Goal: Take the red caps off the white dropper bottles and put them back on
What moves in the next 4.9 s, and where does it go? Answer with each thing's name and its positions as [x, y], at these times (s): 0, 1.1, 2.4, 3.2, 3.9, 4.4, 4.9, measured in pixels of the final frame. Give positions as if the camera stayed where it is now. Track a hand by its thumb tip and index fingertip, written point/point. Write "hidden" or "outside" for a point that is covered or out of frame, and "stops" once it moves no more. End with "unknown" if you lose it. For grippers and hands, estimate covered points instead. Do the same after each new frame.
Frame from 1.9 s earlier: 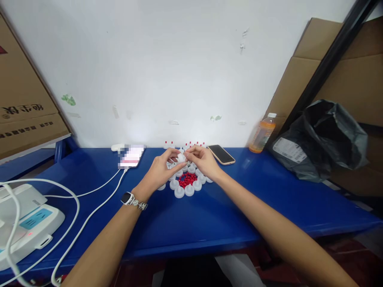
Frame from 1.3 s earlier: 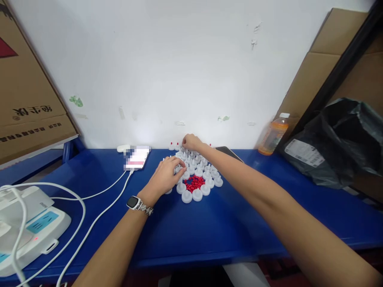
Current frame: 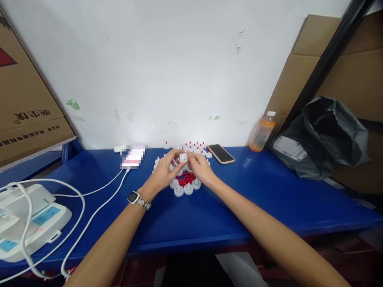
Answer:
white dropper top: [183, 158] [175, 143] hidden hidden hidden hidden hidden
white dropper top: [166, 147] [166, 147] [168, 151] [182, 156] [176, 156] [175, 149] hidden
small red cap: [166, 143] [166, 143] [173, 148] hidden hidden hidden hidden
left hand: [186, 163]/[186, 153] [175, 165]/[175, 161] [172, 156]/[168, 146] [185, 156]/[186, 154] [179, 160]/[177, 153] [172, 162]/[171, 162] [173, 160]/[172, 162]
right hand: [186, 150]/[190, 164] [178, 140]/[178, 141] [172, 147]/[173, 149] [188, 149]/[191, 164] [180, 158]/[181, 156] [174, 142]/[173, 142] [184, 138]/[184, 139]

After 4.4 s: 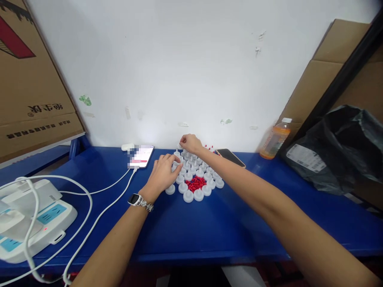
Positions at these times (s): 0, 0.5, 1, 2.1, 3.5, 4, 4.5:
white dropper top: hidden [193, 146] [196, 146] [189, 158] [199, 151] hidden hidden
white dropper top: hidden hidden hidden hidden hidden [199, 163] [194, 157]
left hand: [182, 164]/[180, 164] [184, 163]/[182, 164] [191, 155]/[191, 151] [192, 162]/[188, 156] [194, 165]/[193, 164] [204, 170]/[202, 159] [194, 155]/[195, 156]
right hand: [183, 144]/[181, 144] [193, 140]/[192, 141] [200, 142]/[199, 143] [199, 176]/[201, 177] [200, 146]/[200, 148] [204, 157]/[208, 163] [210, 155]/[214, 161]

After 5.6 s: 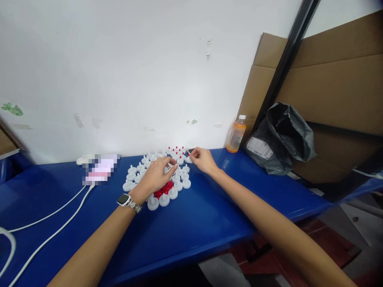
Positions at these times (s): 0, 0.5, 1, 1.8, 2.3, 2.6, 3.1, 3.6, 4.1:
white dropper top: hidden [181, 159] [159, 165] [157, 162] [163, 165] [151, 162] [167, 155] [170, 153] hidden
left hand: [178, 166]/[177, 165] [173, 167]/[173, 168] [166, 169]/[165, 159] [161, 161]/[162, 169] [160, 164]/[161, 164] [153, 163]/[153, 160] [163, 169]/[160, 162] [163, 170]/[161, 172] [164, 168]/[162, 159]
right hand: [192, 157]/[191, 157] [181, 158]/[182, 157] [162, 159]/[169, 164] [167, 158]/[172, 173] [171, 157]/[174, 173] [164, 175]/[166, 182] [169, 151]/[170, 153] [172, 149]/[171, 151] [173, 149]/[174, 151]

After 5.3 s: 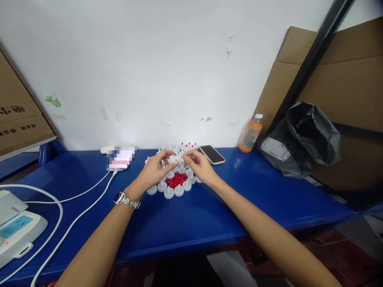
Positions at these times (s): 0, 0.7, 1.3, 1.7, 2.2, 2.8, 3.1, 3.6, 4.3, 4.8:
white dropper top: [177, 159] [191, 157] hidden hidden hidden hidden hidden hidden hidden hidden
white dropper top: hidden hidden [190, 146] [181, 154] [177, 153] [181, 157] [181, 156] [176, 160] [166, 153] [180, 157]
left hand: [179, 164]/[176, 156] [188, 161]/[185, 161] [185, 160]/[183, 158] [183, 156]/[183, 150] [180, 152]/[179, 160] [185, 162]/[185, 153] [185, 161]/[184, 155] [178, 151]/[172, 170] [168, 146]/[166, 160] [183, 157]/[180, 156]
right hand: [182, 159]/[181, 160] [191, 154]/[192, 156] [192, 143]/[192, 144] [183, 152]/[187, 162] [186, 151]/[188, 164] [185, 150]/[190, 163] [187, 150]/[189, 163] [182, 158]/[186, 169] [183, 157]/[188, 168] [184, 155]/[185, 157]

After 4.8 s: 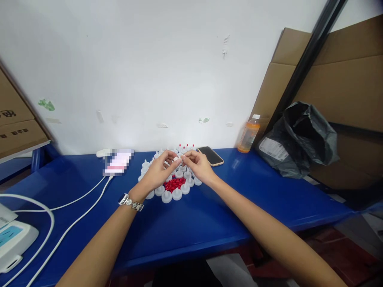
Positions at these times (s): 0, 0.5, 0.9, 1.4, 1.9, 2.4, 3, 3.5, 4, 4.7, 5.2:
white dropper top: [178, 159] [190, 149] hidden hidden hidden hidden hidden hidden hidden hidden hidden
white dropper top: hidden hidden [189, 153] [183, 159] [178, 162] [168, 159] [184, 160] [192, 155] hidden hidden hidden
white dropper top: hidden hidden hidden hidden hidden hidden hidden hidden [198, 154] [181, 160] [172, 159]
left hand: [181, 159]/[178, 158] [179, 159]/[178, 162] [181, 160]/[179, 163] [183, 162]/[183, 156] [183, 166]/[183, 158] [171, 162]/[170, 156] [188, 164]/[184, 155] [186, 161]/[183, 162] [188, 162]/[186, 163] [186, 165]/[186, 157] [175, 162]/[176, 157]
right hand: [182, 157]/[183, 159] [191, 146]/[191, 147] [187, 151]/[190, 151] [186, 154]/[189, 157] [182, 158]/[189, 162] [176, 172]/[175, 174] [190, 157]/[191, 158] [192, 151]/[191, 153] [200, 152]/[199, 153] [185, 155]/[190, 162] [178, 171]/[174, 172]

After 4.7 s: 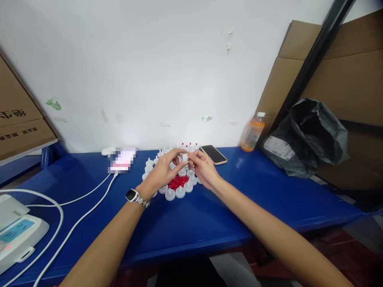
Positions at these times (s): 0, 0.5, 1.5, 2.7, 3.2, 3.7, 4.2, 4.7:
white dropper top: [184, 158] [175, 157] [197, 148] hidden hidden hidden hidden hidden
white dropper top: hidden hidden hidden [182, 160] [175, 160] [192, 151] [197, 153] hidden
left hand: [189, 163]/[189, 155] [178, 160]/[179, 155] [190, 159]/[189, 160] [185, 162]/[184, 156] [180, 162]/[179, 158] [191, 159]/[188, 151] [189, 161]/[187, 162] [184, 160]/[183, 162]
right hand: [188, 153]/[193, 160] [181, 169]/[177, 170] [197, 146]/[198, 145] [186, 155]/[193, 159] [183, 165]/[179, 169] [196, 149]/[197, 151] [199, 151]/[197, 151] [185, 146]/[184, 147]

